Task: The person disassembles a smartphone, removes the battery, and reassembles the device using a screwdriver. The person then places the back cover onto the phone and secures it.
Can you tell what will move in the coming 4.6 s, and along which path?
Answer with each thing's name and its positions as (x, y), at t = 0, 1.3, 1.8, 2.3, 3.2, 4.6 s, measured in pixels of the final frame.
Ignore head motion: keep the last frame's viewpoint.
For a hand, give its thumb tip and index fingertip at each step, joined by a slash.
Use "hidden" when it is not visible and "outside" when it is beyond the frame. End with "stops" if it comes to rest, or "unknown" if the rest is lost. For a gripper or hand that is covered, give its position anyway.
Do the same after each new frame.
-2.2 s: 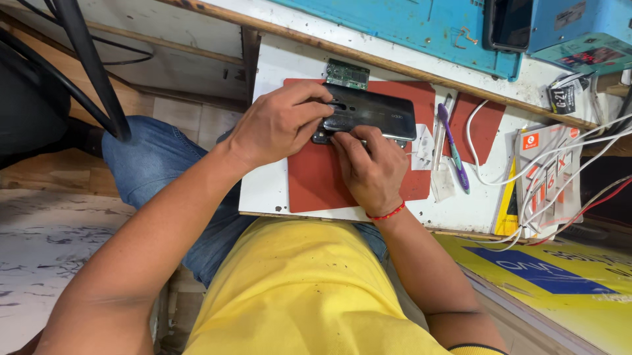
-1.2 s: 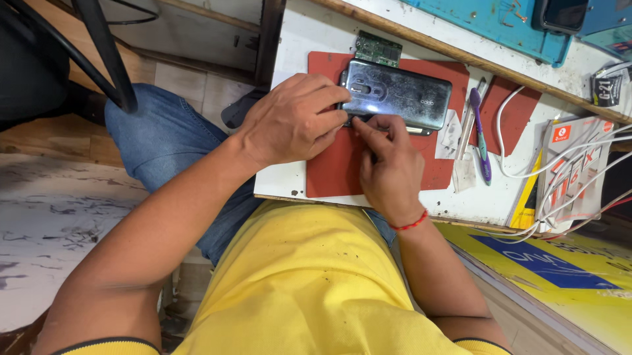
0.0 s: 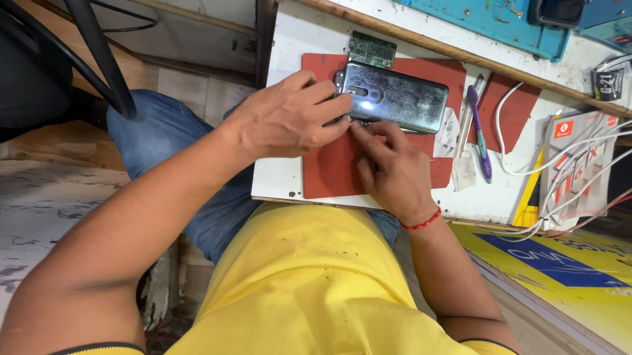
yellow and black screwdriver: hidden hidden hidden (427, 143) hidden (413, 164)
left hand: (326, 125)/(339, 116) (344, 117)/(357, 86) (343, 128)/(346, 85) (346, 129)/(346, 87) (348, 127)/(341, 86) (336, 124)/(345, 81)
right hand: (366, 154)/(353, 127) (371, 146)/(375, 134) (382, 138)/(385, 129) (376, 133)/(368, 129) (368, 131)/(359, 126) (354, 134)/(353, 124)

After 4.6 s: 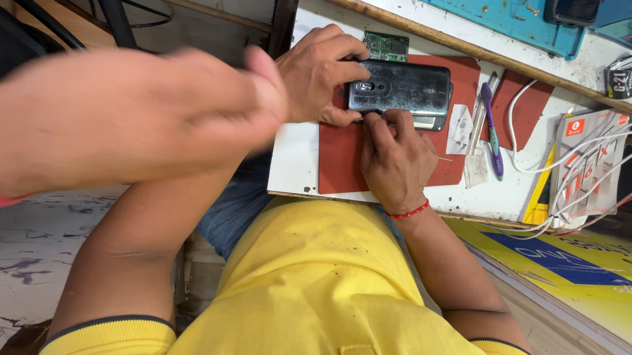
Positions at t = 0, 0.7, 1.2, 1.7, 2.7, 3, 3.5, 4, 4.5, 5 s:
left hand: (350, 117)/(360, 75) (352, 119)/(361, 71) (351, 118)/(365, 87) (348, 115)/(357, 103) (342, 109)/(357, 103) (341, 109)/(356, 103) (347, 106)/(361, 97) stops
right hand: (368, 127)/(367, 117) (370, 141)/(364, 118) (383, 144)/(366, 121) (389, 144)/(366, 120) (372, 149)/(361, 119) (377, 154)/(362, 121) (377, 151)/(369, 124) (377, 123)/(374, 118) stops

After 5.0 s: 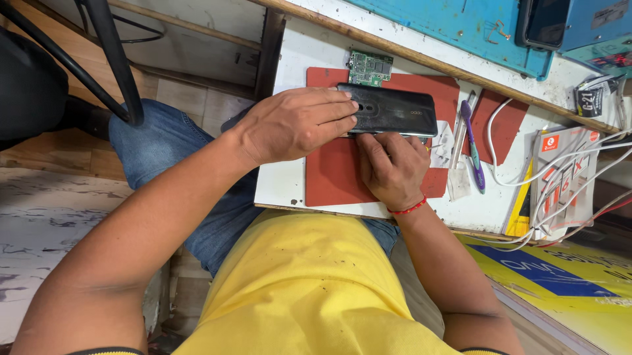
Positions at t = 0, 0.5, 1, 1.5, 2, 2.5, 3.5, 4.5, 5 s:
left hand: (336, 126)/(351, 117) (337, 126)/(348, 116) (337, 126)/(347, 115) (335, 128)/(346, 119) (331, 130)/(344, 122) (333, 137)/(336, 127) (334, 135)/(343, 118) stops
right hand: (366, 142)/(361, 136) (360, 140)/(358, 134) (359, 146)/(353, 135) (351, 162)/(348, 137) (349, 161)/(345, 132) (350, 161)/(346, 134) (358, 163)/(355, 140) (353, 161)/(351, 135) (360, 165)/(356, 141)

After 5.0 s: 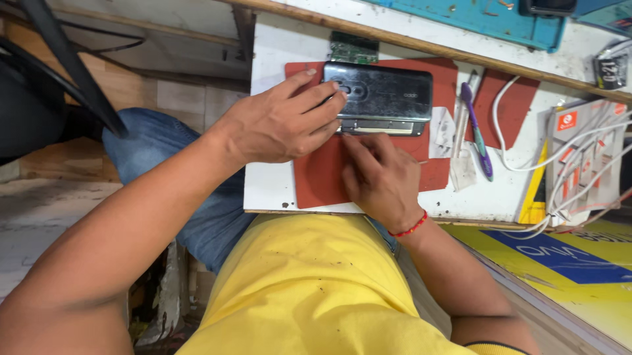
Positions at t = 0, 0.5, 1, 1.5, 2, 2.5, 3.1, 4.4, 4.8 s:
dark glossy Oppo phone back cover: (377, 92) (377, 92) (377, 96) (374, 97) (374, 91) (374, 94) (371, 83) stops
yellow and black screwdriver: (410, 165) (406, 164) (402, 164) (423, 166) (408, 162) (392, 158) hidden hidden (402, 165)
right hand: (351, 161)/(343, 136) (356, 161)/(347, 138) (345, 155)/(338, 133) (399, 155)/(396, 147) (367, 164)/(369, 151) (367, 144)/(364, 137) (342, 133)/(341, 126) (338, 133)/(341, 121) (353, 149)/(336, 128)

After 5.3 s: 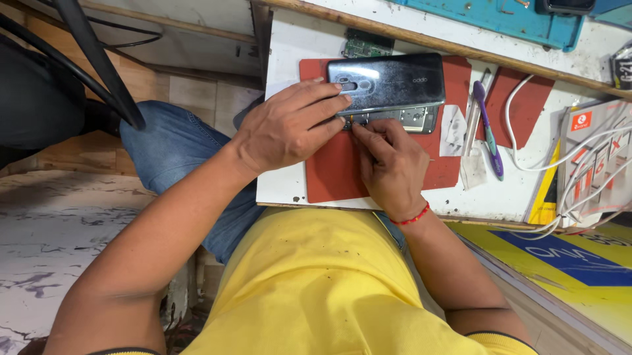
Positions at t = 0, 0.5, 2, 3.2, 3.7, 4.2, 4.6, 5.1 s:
dark glossy Oppo phone back cover: (386, 84) (386, 86) (387, 83) (386, 90) (386, 92) (387, 91) (387, 93) (382, 96)
yellow and black screwdriver: hidden hidden (416, 153) (434, 177) (430, 178) (447, 172) (392, 171) (382, 160)
left hand: (332, 126)/(337, 119) (332, 126)/(335, 120) (333, 128)/(337, 120) (328, 134)/(335, 129) (330, 136)/(334, 132) (359, 175)/(364, 163) (342, 136)/(348, 124) (334, 128)/(339, 115)
right hand: (363, 139)/(355, 125) (362, 134)/(360, 124) (363, 149)/(347, 126) (426, 177)/(469, 186) (419, 174)/(465, 187) (440, 169)/(483, 171) (392, 177)/(389, 163) (381, 167)/(379, 154)

